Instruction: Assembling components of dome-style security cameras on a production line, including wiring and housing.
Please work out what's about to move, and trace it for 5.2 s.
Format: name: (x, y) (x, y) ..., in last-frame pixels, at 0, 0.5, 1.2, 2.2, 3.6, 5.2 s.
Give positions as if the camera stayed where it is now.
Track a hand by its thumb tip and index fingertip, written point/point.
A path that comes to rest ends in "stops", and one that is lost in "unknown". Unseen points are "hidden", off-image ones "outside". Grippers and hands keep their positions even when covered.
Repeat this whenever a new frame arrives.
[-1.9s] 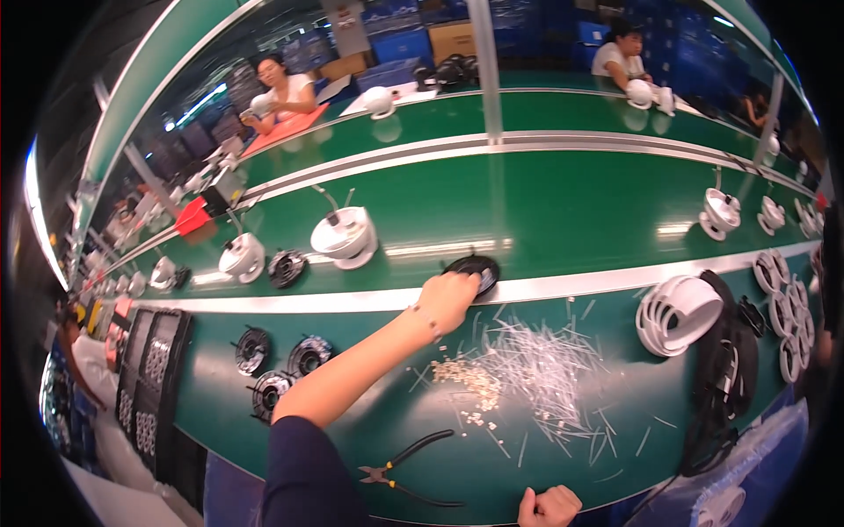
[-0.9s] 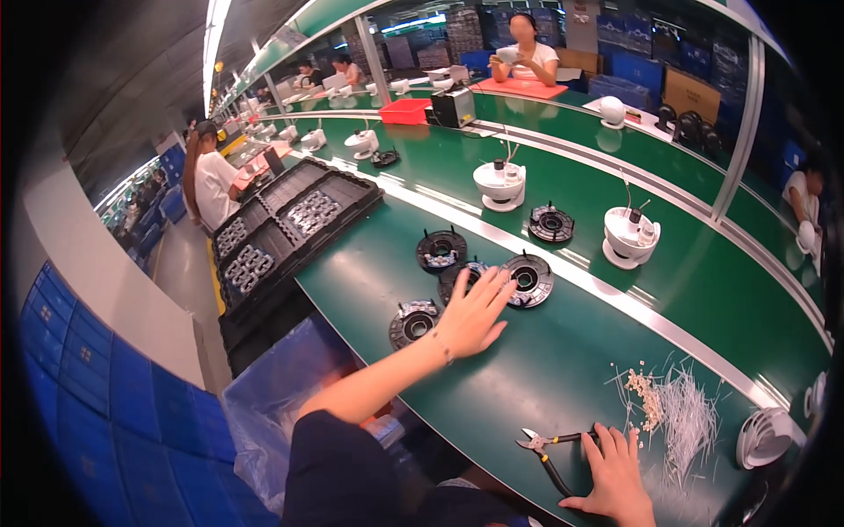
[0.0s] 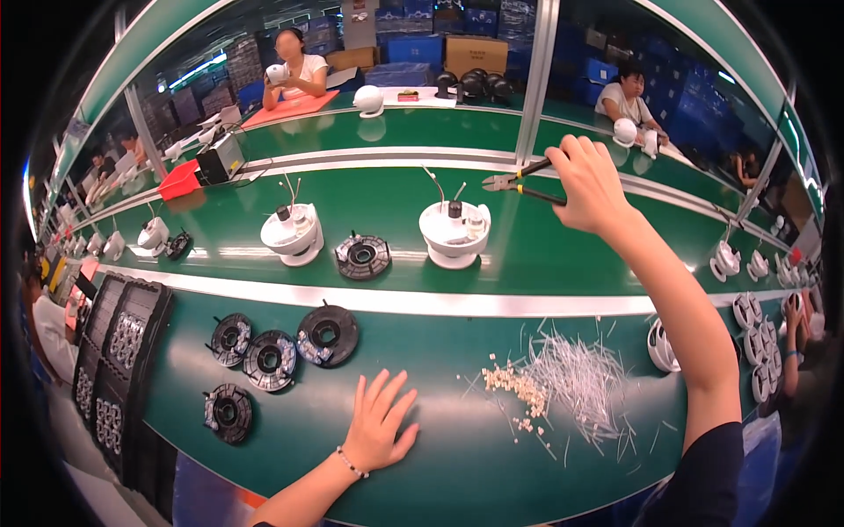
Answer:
black and yellow cutting pliers: (520, 182) (473, 195) (489, 204) (379, 181) (536, 255) (446, 506)
black disc with circuit board: (363, 256) (363, 256) (363, 256) (363, 256) (363, 256) (287, 426)
left hand: (412, 428)/(411, 394) (396, 439)/(396, 404) (389, 436)/(388, 399) (404, 438)/(404, 405) (390, 424)/(389, 390) (305, 457)/(292, 435)
right hand: (559, 196)/(555, 164) (507, 184)/(488, 166) (521, 191)/(505, 178) (417, 171)/(401, 152) (548, 295)/(558, 258) (482, 499)/(478, 475)

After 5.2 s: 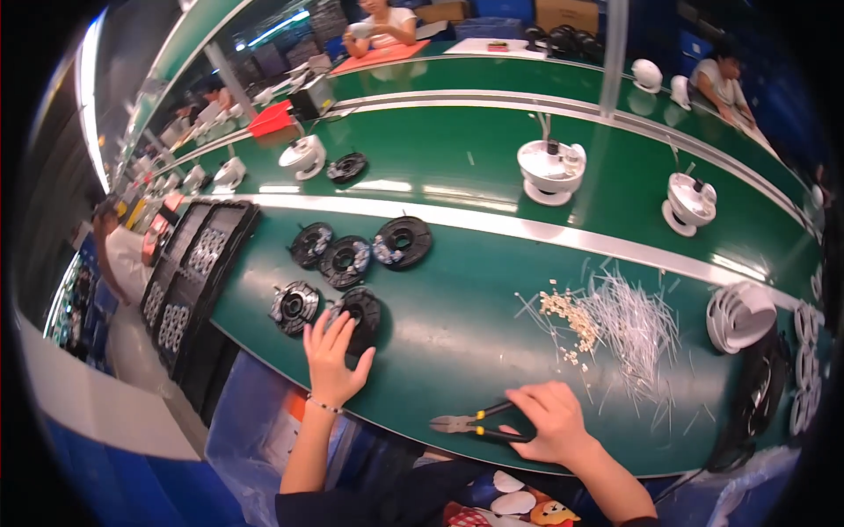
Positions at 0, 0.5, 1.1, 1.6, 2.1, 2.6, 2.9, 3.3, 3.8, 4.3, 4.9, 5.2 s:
black and yellow cutting pliers: (480, 423) (461, 396) stops
black disc with circuit board: (347, 167) (347, 167) (347, 167) (347, 167) (347, 167) (347, 167) (347, 167) (347, 167) (347, 167) (452, 207) (448, 228) (445, 244)
stack of white housing rings: hidden outside outside outside outside (768, 391) (743, 385) (736, 366) stops
left hand: (365, 348)/(359, 323) (503, 371)/(521, 345) (493, 369)/(506, 345) (517, 361)/(524, 332) (498, 339)/(505, 314) (491, 355)/(515, 333) (494, 359)/(515, 342) (501, 362)/(523, 345) (483, 204)/(490, 179) (485, 217)/(478, 203) (470, 265)/(469, 242) (504, 314)/(501, 289)
right hand: (516, 424)/(520, 393) (500, 497)/(539, 453) outside outside unknown

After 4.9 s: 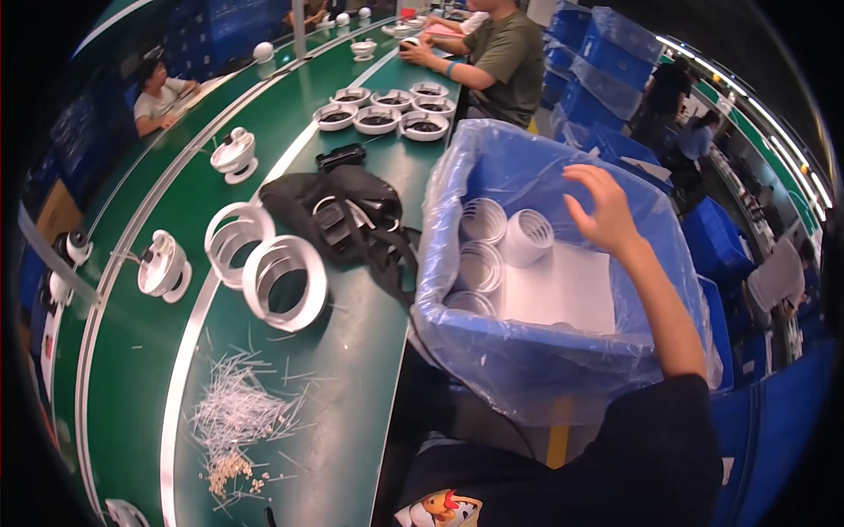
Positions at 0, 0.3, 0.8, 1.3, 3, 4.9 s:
black and yellow cutting pliers: (270, 518) (270, 518) (270, 518) (270, 518) (270, 518) (220, 526)
stack of white housing rings: (527, 236) (521, 236) (526, 244) (494, 305) (333, 338) (333, 338)
left hand: outside outside outside outside outside/(267, 524) outside
right hand: (563, 207)/(563, 187) (524, 265)/(527, 244) (524, 265)/(530, 244) (482, 347)/(506, 295) (387, 378)/(393, 338) (232, 492)/(197, 504)

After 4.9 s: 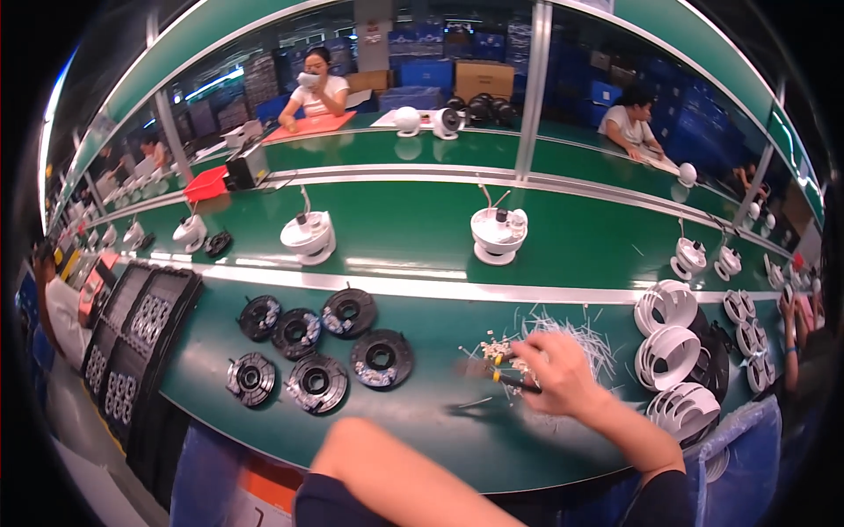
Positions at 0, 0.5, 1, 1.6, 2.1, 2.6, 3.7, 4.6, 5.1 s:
black and yellow cutting pliers: (498, 370) (555, 193) (534, 212) (551, 216) (495, 180) (413, 202) (451, 210) (499, 504) (414, 452)
left hand: outside (487, 236)/(498, 225) (513, 210)/(512, 210) (530, 203)/(529, 202) (481, 257)/(481, 253) (358, 225)/(350, 228) (399, 197)/(393, 199) (510, 414)/(487, 355) (426, 338)/(417, 306)
right hand: (535, 379)/(523, 346) (585, 203)/(575, 180) (565, 213)/(550, 195) (583, 215)/(576, 205) (523, 182)/(507, 159) (439, 198)/(419, 180) (474, 208)/(464, 195) (526, 505)/(538, 469) (456, 477)/(466, 442)

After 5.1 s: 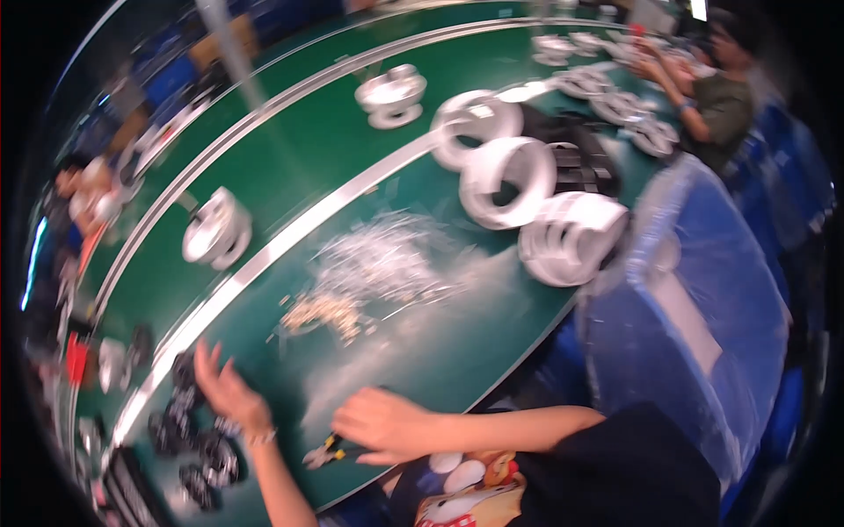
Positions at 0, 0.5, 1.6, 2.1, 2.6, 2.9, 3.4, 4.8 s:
black and yellow cutting pliers: (334, 449) (320, 396) stops
left hand: (222, 370)/(198, 348) (220, 406)/(196, 380) (230, 392)/(203, 376) (233, 391)/(205, 376) (230, 394)/(204, 379) (226, 395)/(200, 381) (225, 398)/(200, 384) (227, 408)/(195, 398)
right hand: (366, 461)/(340, 428) (637, 351)/(652, 321) (594, 311)/(600, 297) (606, 308)/(609, 296) (600, 313)/(604, 298) (608, 304)/(611, 302) stops

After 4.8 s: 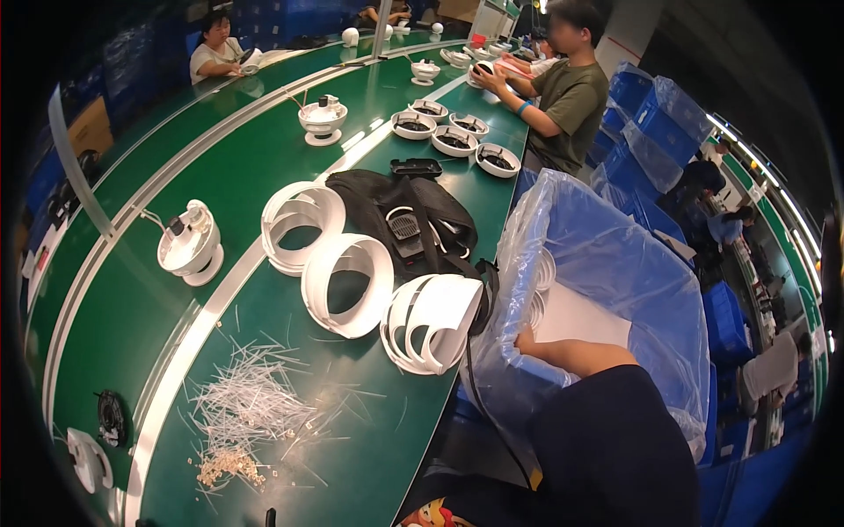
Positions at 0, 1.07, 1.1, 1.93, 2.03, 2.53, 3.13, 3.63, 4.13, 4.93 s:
black disc with circuit board: (112, 418) (112, 418) (112, 418) (129, 370) (133, 370) (155, 508) (163, 509) stops
stack of white housing rings: hidden hidden hidden (661, 232) (660, 230) (269, 369) (206, 312) (229, 292) (240, 269) (228, 290)
stack of white housing rings: hidden hidden hidden (685, 316) (702, 338) (477, 421) (297, 331) (302, 337) (322, 346) (316, 355)
left hand: outside outside outside (137, 376)/(138, 373) (141, 376)/(142, 375) (179, 516)/(165, 507) (170, 318)/(194, 317) (204, 312)/(214, 298) (204, 279)/(211, 280) (304, 409)/(329, 322)
right hand: (497, 334)/(504, 331) (506, 324)/(510, 319) (506, 325)/(511, 320) (671, 294)/(690, 262) (662, 318)/(683, 286) (377, 395)/(314, 355) (246, 322)/(229, 305) (258, 320)/(241, 299) (273, 329)/(252, 315) (295, 342)/(262, 328)

